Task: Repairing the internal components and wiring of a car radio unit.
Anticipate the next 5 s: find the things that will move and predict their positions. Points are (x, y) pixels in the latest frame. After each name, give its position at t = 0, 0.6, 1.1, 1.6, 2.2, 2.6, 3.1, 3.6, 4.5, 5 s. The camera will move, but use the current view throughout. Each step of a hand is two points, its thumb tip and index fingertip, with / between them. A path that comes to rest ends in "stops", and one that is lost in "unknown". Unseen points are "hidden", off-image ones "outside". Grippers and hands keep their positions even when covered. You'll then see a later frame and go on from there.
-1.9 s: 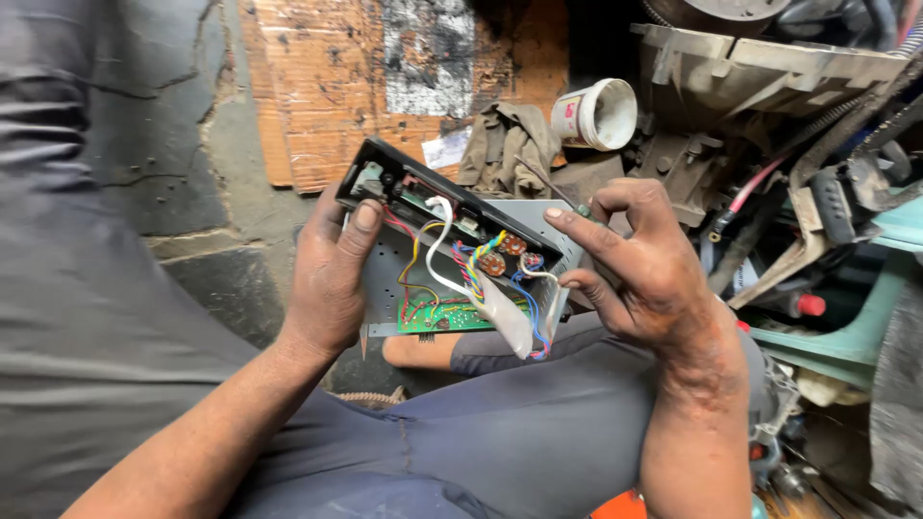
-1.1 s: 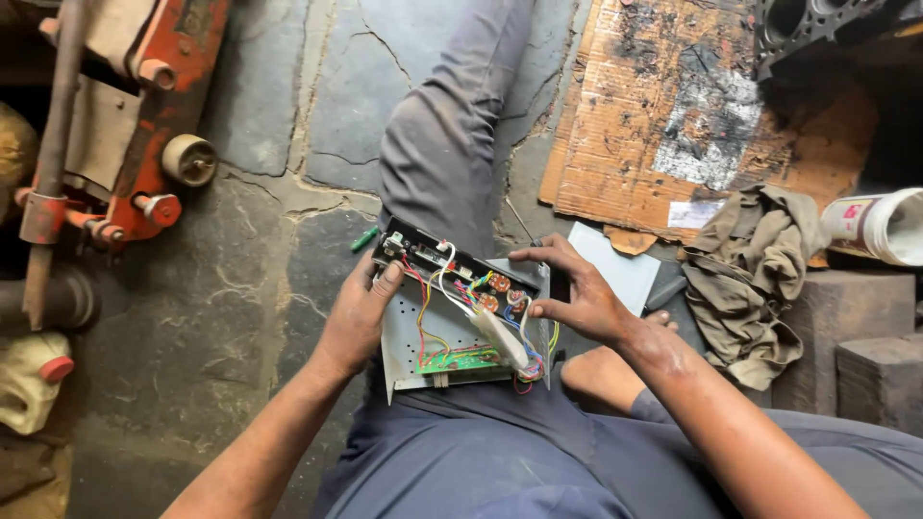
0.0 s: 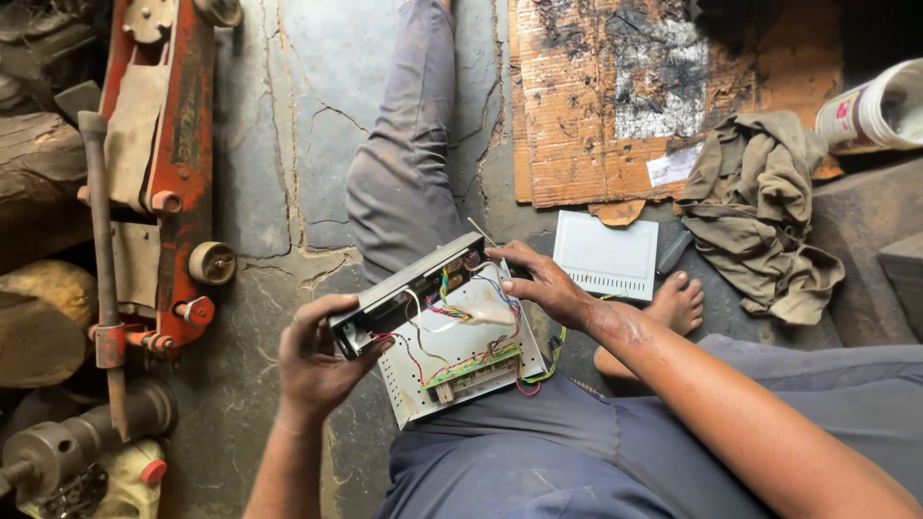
dark green-handled long screwdriver: (487, 239) (508, 297) (533, 371) (498, 357) (493, 358) (492, 359) (497, 355) (497, 358) (497, 413) (565, 462)
left hand: (388, 347)/(351, 297) (398, 342)/(350, 298) (422, 359)/(366, 314) (436, 374)/(382, 315) (436, 373)/(388, 314) (429, 376)/(386, 312) (421, 374)/(381, 309) (421, 363)/(382, 299) (426, 377)/(373, 312) (443, 414)/(385, 345)
right hand: (504, 287)/(485, 257) (553, 228)/(539, 205) (572, 408)/(541, 393) (542, 391)/(504, 371) (532, 397)/(494, 373) (529, 396)/(495, 375) (532, 403)/(496, 370) (535, 395)/(498, 375) (522, 463)/(497, 429) (598, 491)/(580, 472)

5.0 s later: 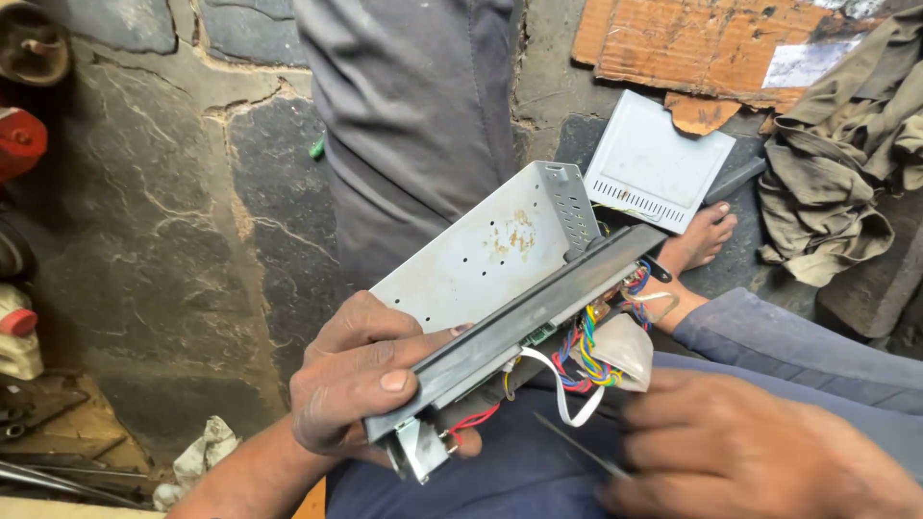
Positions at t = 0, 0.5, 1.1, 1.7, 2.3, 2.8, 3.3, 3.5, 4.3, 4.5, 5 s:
opened car radio with wiring: (512, 306) (477, 325) (454, 336) (459, 327) (515, 307) (508, 335) (470, 360) (472, 345) (501, 359) (500, 355) (487, 335)
dark green-handled long screwdriver: (606, 464) (630, 457) (641, 441) outside hidden hidden (804, 224) outside (532, 443) (537, 443) (531, 420)
left hand: (485, 441)/(418, 364) (496, 433)/(396, 357) (483, 431)/(433, 372) (476, 429)/(403, 357) (437, 457)/(337, 379) (426, 467)/(333, 381) (431, 428)/(340, 354) (435, 424)/(348, 338) (455, 430)/(379, 369) (447, 432)/(374, 351) (424, 367)/(361, 250)
right hand: (650, 516)/(627, 483) outside/(632, 483) (619, 444)/(596, 402) (911, 218)/(859, 250) (621, 314)/(618, 250) (613, 351)/(600, 271) (799, 258)/(780, 213) outside (537, 485)/(567, 487) (541, 482)/(575, 483) (538, 449)/(564, 458)

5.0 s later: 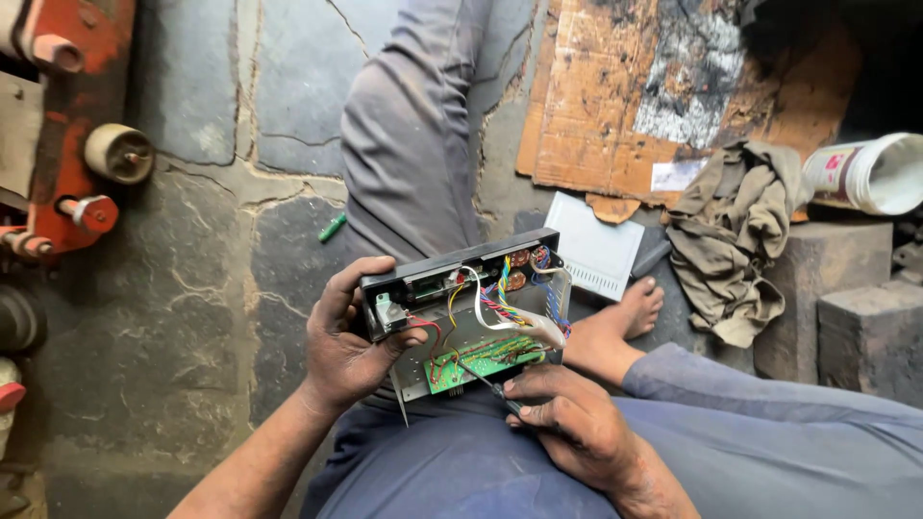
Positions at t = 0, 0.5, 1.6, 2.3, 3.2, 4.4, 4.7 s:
opened car radio with wiring: (467, 317) (466, 316) (492, 319) stops
dark green-handled long screwdriver: (502, 394) (540, 408) (541, 346) (526, 360) (578, 381) hidden hidden
left hand: (424, 341)/(385, 260) (418, 320)/(385, 241) (453, 333)/(439, 244) (450, 324)/(443, 243) (453, 329)/(445, 245) (413, 363)/(429, 275) (425, 342)/(415, 269)
right hand: (510, 424)/(527, 413) (557, 443)/(581, 426) (545, 394)/(582, 379) (536, 407)/(572, 393) (603, 425)/(645, 384) (599, 308)/(605, 286) (598, 319)/(608, 301)

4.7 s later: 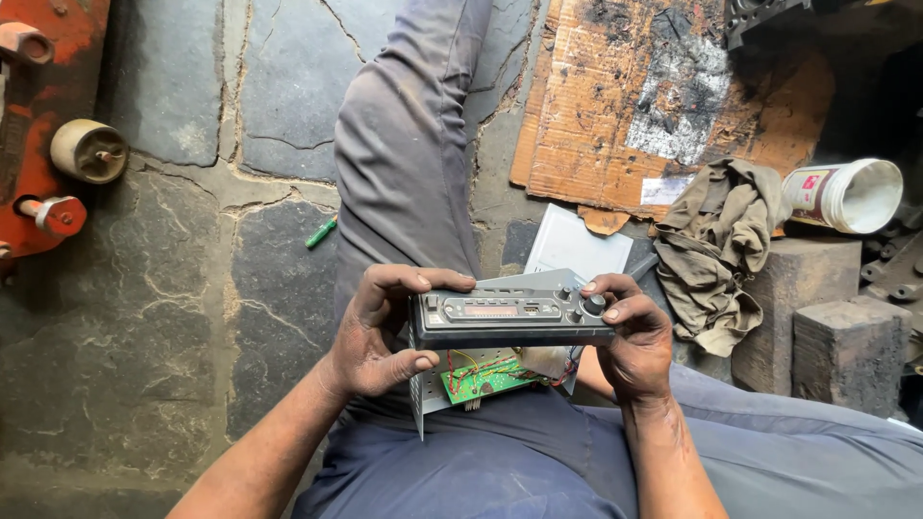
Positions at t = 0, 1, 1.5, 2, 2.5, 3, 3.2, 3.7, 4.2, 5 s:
opened car radio with wiring: (505, 334) (504, 337) (514, 327) (521, 322) (519, 321) (519, 318) (521, 319) (521, 319) (523, 327) (522, 326)
left hand: (435, 363)/(425, 288) (429, 366)/(416, 280) (437, 285)/(443, 235) (451, 243)/(460, 243) (450, 235)/(457, 248) (455, 230)/(466, 238) (457, 229)/(471, 231) (487, 296)/(484, 223) (469, 305)/(484, 219) (474, 307)/(493, 240)
right hand: (600, 336)/(610, 318) (598, 344)/(612, 323) (622, 311)/(617, 281) (634, 288)/(618, 270) (638, 280)/(616, 268) (640, 276)/(619, 267) (641, 277)/(619, 267) (638, 275)/(618, 266) (645, 271)/(618, 264) (652, 273)/(622, 268)

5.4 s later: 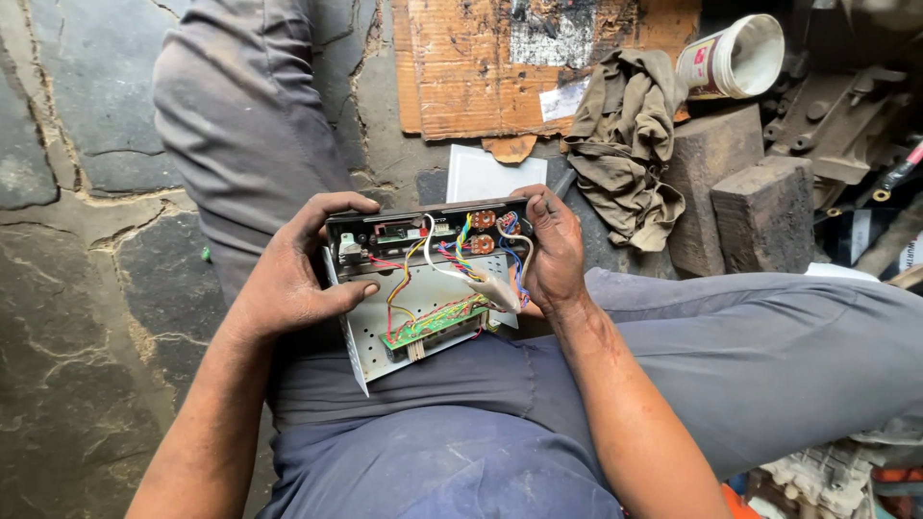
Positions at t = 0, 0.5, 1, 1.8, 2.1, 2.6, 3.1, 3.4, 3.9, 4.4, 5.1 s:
dark green-handled long screwdriver: hidden hidden hidden hidden (620, 202) (497, 286) (469, 285) (471, 282) (451, 276) (521, 289) (522, 324)
left hand: (372, 293)/(369, 208) (365, 293)/(371, 212) (356, 288)/(364, 213) (356, 293)/(365, 218) (350, 295)/(364, 226) (354, 298)/(376, 231) (355, 300)/(376, 230) (356, 297)/(375, 225) (356, 293)/(372, 221) stops
right hand: (539, 197)/(515, 201) (539, 204)/(516, 209) (545, 205)/(518, 210) (551, 206)/(513, 213) (638, 206)/(618, 182) (514, 323)/(540, 285) (479, 315)/(490, 291) (489, 310)/(504, 282) (468, 296)/(486, 276) (549, 327)/(555, 276) (523, 356)/(536, 330)

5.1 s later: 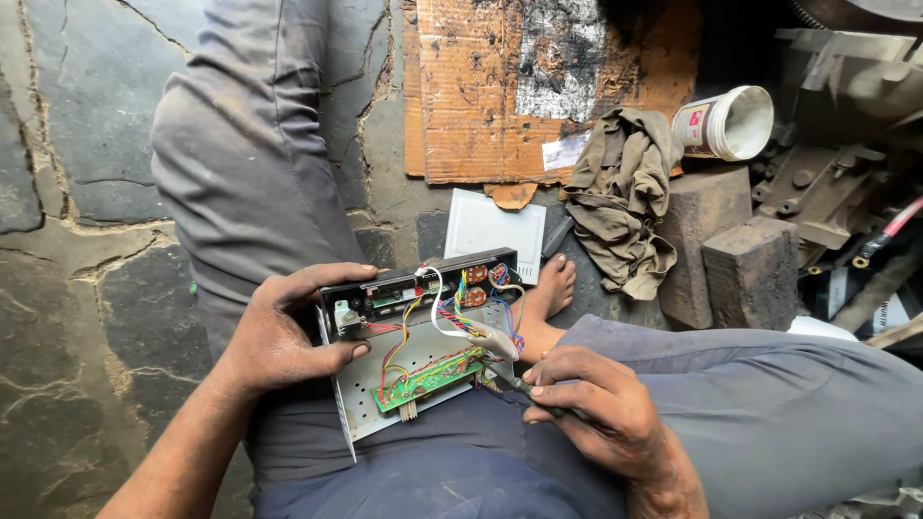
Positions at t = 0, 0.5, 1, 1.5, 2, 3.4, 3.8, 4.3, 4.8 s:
opened car radio with wiring: (418, 346) (416, 343) (411, 342) (414, 347) (412, 349) (420, 311) (427, 306) stops
dark green-handled long screwdriver: (525, 389) (543, 394) (545, 392) (546, 390) (548, 388) (515, 397) (512, 394) (508, 388) (491, 383)
left hand: (358, 351)/(370, 273) (357, 350)/(366, 272) (354, 352)/(363, 271) (353, 350)/(361, 267) (355, 350)/(363, 267) (392, 406)/(397, 324) (401, 411)/(408, 324) (396, 406)/(398, 320) (393, 404)/(400, 318)
right hand: (525, 422)/(540, 398) (546, 423)/(563, 396) (494, 384)/(488, 359) (511, 381)/(492, 362) (536, 398)/(527, 378) (532, 441)/(541, 429) (535, 432)/(537, 424) (531, 423)/(532, 417) (525, 421)/(518, 408)

